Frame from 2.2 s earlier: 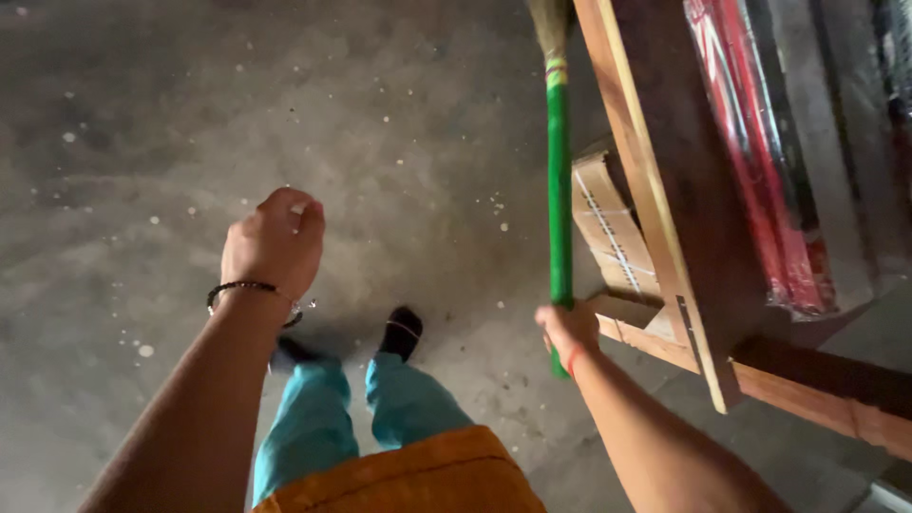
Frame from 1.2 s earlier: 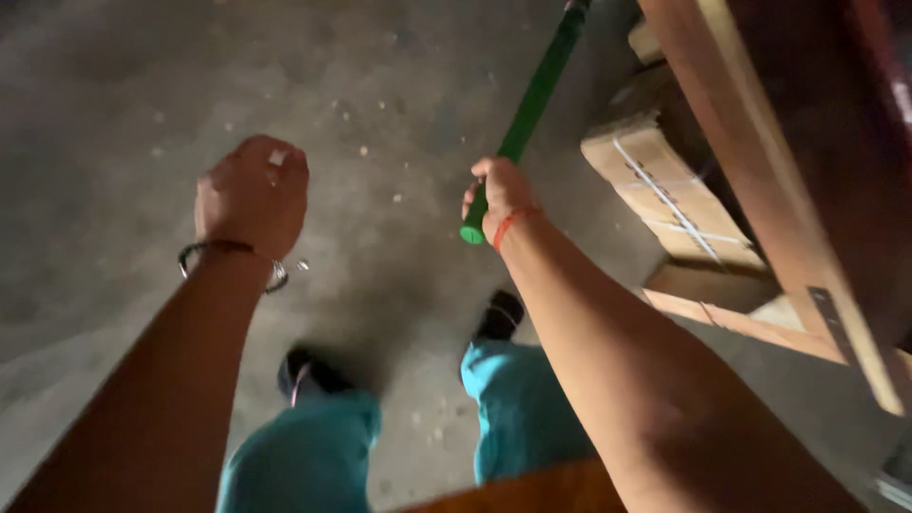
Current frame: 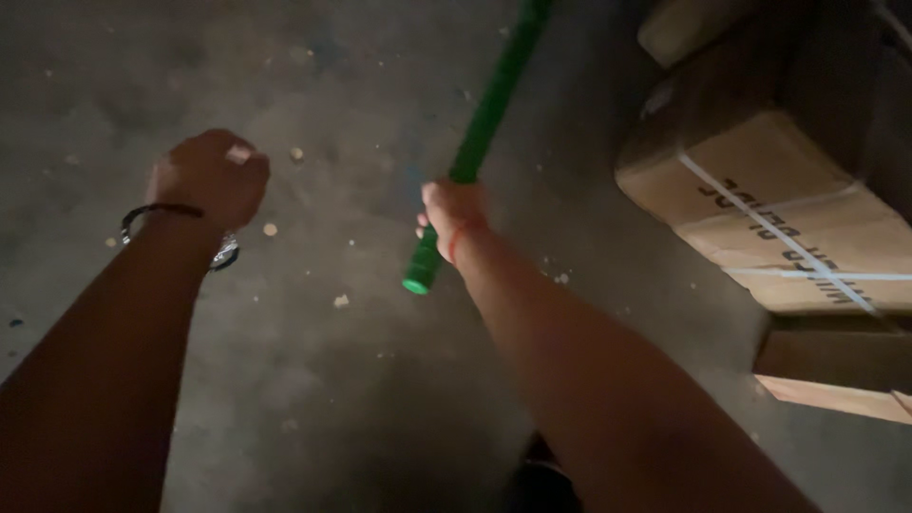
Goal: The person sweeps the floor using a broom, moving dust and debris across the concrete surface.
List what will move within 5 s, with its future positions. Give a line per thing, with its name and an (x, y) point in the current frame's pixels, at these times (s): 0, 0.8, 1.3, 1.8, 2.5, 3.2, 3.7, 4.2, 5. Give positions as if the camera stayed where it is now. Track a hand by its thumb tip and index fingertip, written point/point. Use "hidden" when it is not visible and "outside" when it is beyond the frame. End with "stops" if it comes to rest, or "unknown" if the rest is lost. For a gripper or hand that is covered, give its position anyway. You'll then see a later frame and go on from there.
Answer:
grass broom with green handle: (516, 54) (563, 90) (574, 78) outside (536, 3) (606, 43) (564, 44) (521, 59) outside
left hand: (261, 159)/(244, 149) (379, 135)/(372, 129) (346, 126)/(336, 124) (333, 135)/(318, 136) (326, 257)/(317, 253) (331, 248)/(330, 248) (371, 294)/(343, 292) (395, 254)/(368, 248) (356, 307)/(324, 297)
right hand: (427, 189)/(439, 185) (525, 144)/(528, 152) (534, 144)/(537, 148) (449, 54)/(449, 64) (451, 111)/(452, 112) (499, 115)/(489, 121) (511, 150)/(513, 143) (517, 189)/(517, 178) (571, 93)/(583, 92)

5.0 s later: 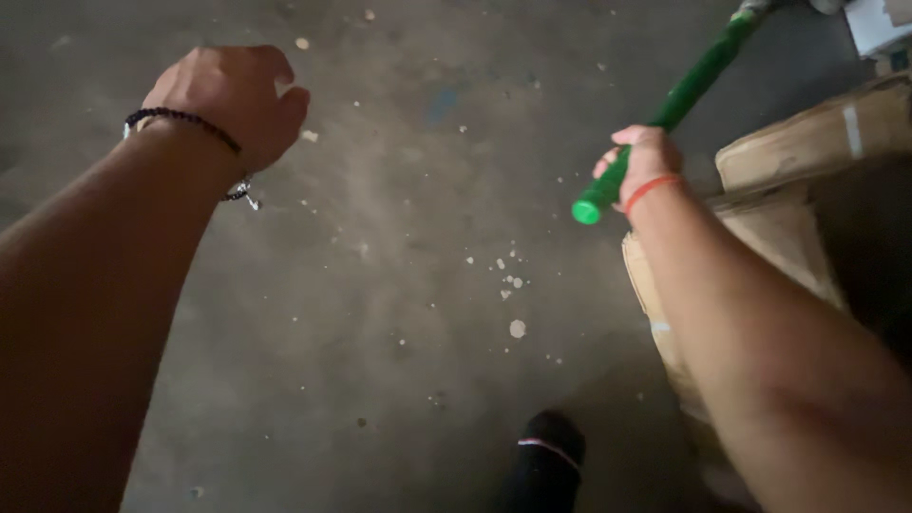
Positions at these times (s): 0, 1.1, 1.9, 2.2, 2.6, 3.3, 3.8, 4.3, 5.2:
grass broom with green handle: (708, 68) (626, 57) (596, 59) (617, 79) (635, 85) (677, 132) (647, 99) (682, 92) (609, 25)
left hand: (301, 97)/(284, 84) (271, 100)/(257, 83) (260, 127)/(248, 112) (296, 132)/(285, 110) (284, 151)/(271, 127) (324, 130)/(314, 108) (268, 135)/(256, 114) (282, 131)/(273, 109) (196, 106)/(185, 84)
right hand: (620, 131)/(631, 136) (544, 168)/(554, 166) (572, 141)/(581, 145) (594, 163)/(599, 162) (612, 149)/(618, 148) (627, 213)/(633, 214) (628, 150)/(634, 145) (617, 139)/(626, 141) (620, 99)/(632, 94)

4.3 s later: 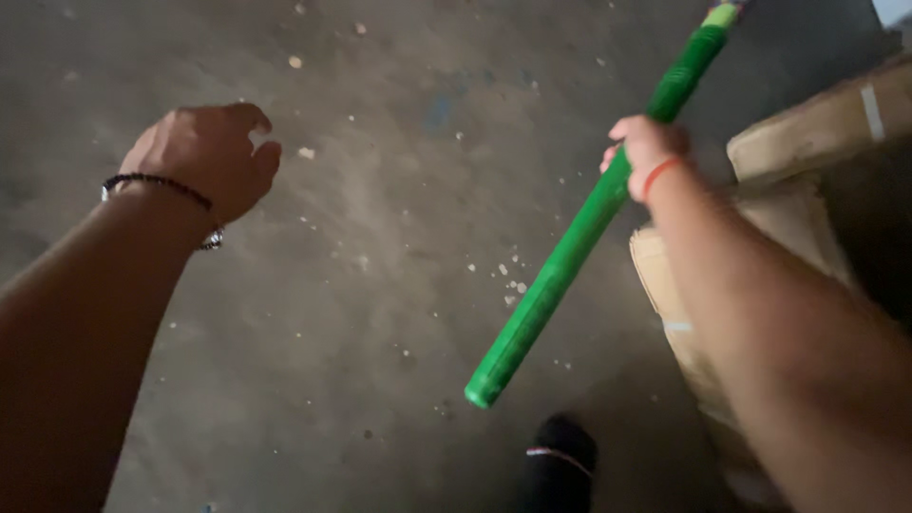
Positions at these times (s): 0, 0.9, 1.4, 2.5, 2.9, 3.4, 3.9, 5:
grass broom with green handle: (681, 78) (598, 16) (639, 134) (675, 47) (654, 102) (689, 226) (588, 197) (414, 244)
left hand: (269, 148)/(261, 127) (182, 131)/(172, 109) (289, 176)/(285, 151) (257, 255)/(238, 231) (252, 300)/(237, 271) (208, 333)/(194, 289) (149, 343)/(131, 304) outside
right hand: (617, 131)/(626, 132) (613, 91)/(627, 85) (648, 218)/(674, 181) (640, 96)/(653, 90) (671, 172)/(685, 139) (662, 303)/(687, 271) (569, 266)/(576, 252) (477, 336)/(479, 268)

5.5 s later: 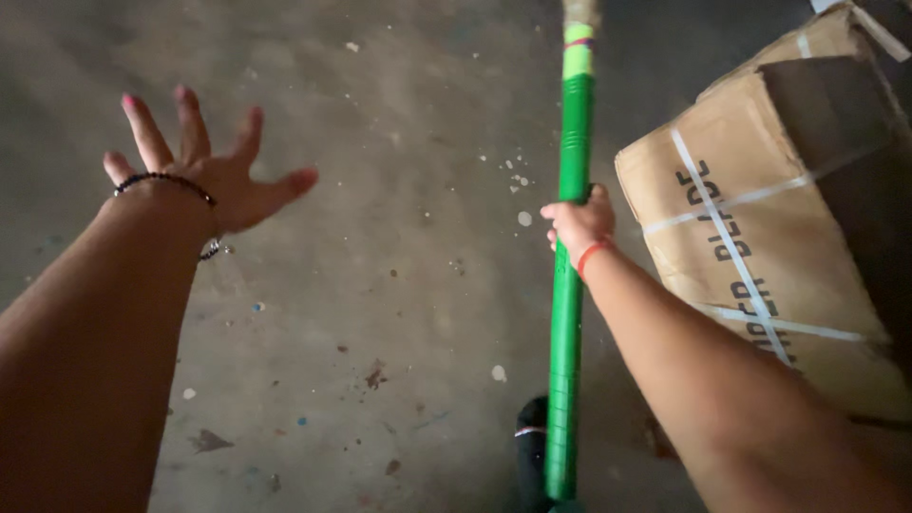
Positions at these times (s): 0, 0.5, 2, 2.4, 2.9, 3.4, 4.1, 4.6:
grass broom with green handle: (576, 131) (546, 174) (257, 90) (286, 1) (380, 78) (59, 86) (394, 106) outside
left hand: (311, 182)/(253, 107) outside (142, 198)/(119, 171) (148, 173)/(123, 150) (168, 184)/(145, 163) (17, 94)/outside (144, 129)/(95, 103) outside
right hand: (548, 208)/(570, 197) (481, 181)/(488, 185) (288, 175)/(301, 100) (340, 124)/(341, 44) (378, 163)/(392, 140) (218, 187)/(194, 133) (360, 174)/(369, 176) (14, 350)/(32, 345)

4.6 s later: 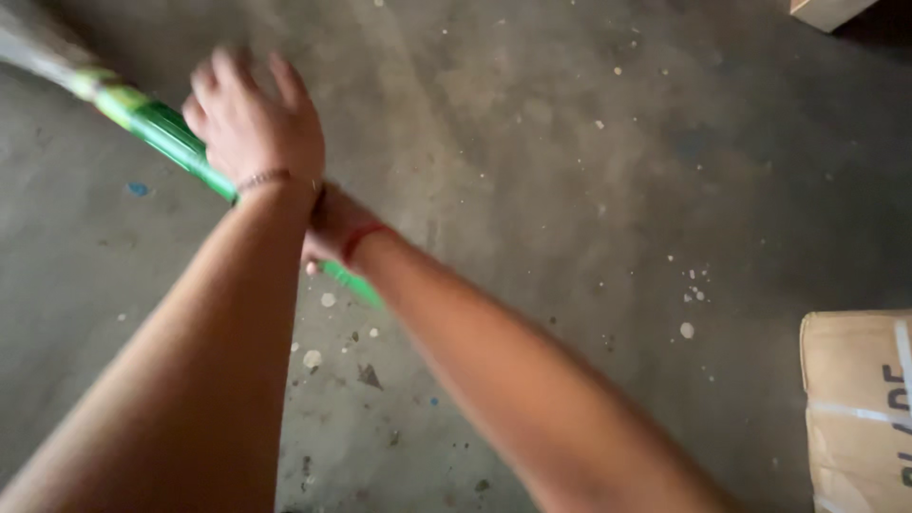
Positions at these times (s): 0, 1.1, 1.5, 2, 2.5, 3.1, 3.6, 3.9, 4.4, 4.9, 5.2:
grass broom with green handle: (182, 147) (549, 228) (189, 203) (526, 114) (497, 128) (144, 196) (701, 195) (693, 221) (609, 148) (679, 224) (668, 187)
left hand: (288, 76)/(250, 54) (416, 102)/(400, 86) (346, 74)/(326, 55) (398, 94)/(374, 76) (364, 124)/(348, 115) (293, 69)/(272, 41) (480, 110)/(469, 83) (538, 132)/(529, 106) (537, 150)/(520, 121) (548, 174)/(528, 142) (572, 185)/(553, 153)
right hand: (291, 244)/(295, 246) (522, 310)/(533, 309) (285, 300)/(297, 291) (489, 190)/(498, 197) (461, 157)/(460, 184) (264, 257)/(283, 250) (646, 223)/(662, 231) (634, 249)/(662, 235) (606, 258)/(635, 199) (626, 277)/(665, 252) (616, 252)/(651, 218)

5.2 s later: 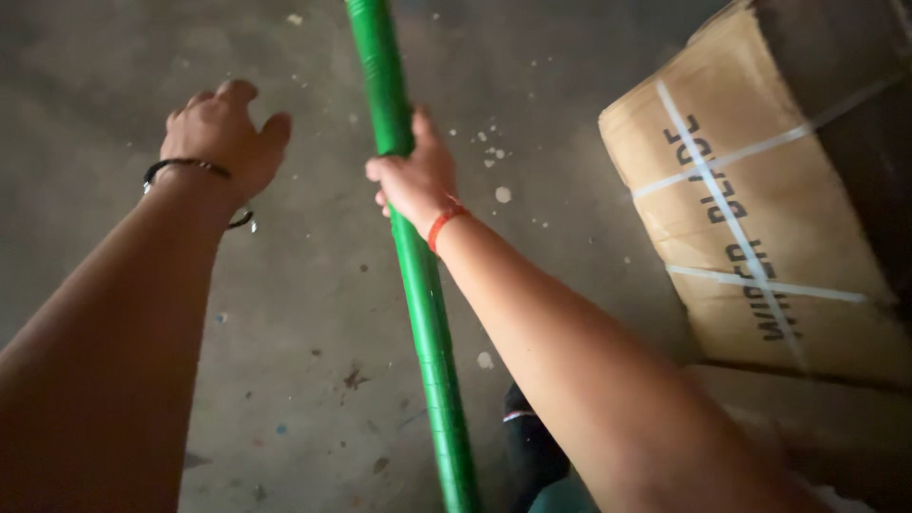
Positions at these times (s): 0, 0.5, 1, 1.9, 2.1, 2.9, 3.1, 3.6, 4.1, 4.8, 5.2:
grass broom with green handle: (380, 68) (470, 98) (162, 123) (263, 76) (224, 61) (311, 108) (311, 103) (373, 82) (237, 111) (370, 35) (239, 30)
left hand: (285, 119)/(247, 91) (272, 125)/(228, 85) (175, 120)/(123, 88) (211, 105)/(184, 69) (336, 139)/(329, 120) outside/(807, 454) (735, 510)/(762, 422) (318, 195)/(318, 164) (68, 31)/(72, 71) (177, 182)/(155, 185) (276, 101)/(254, 97)
right hand: (373, 169)/(391, 110) (425, 150)/(450, 125) (227, 230)/(216, 128) (276, 175)/(299, 105) (278, 188)/(276, 99) (355, 172)/(337, 83) (355, 174)/(341, 87) (371, 124)/(398, 61) (272, 206)/(279, 135) (356, 105)/(371, 98) outside/(229, 59)

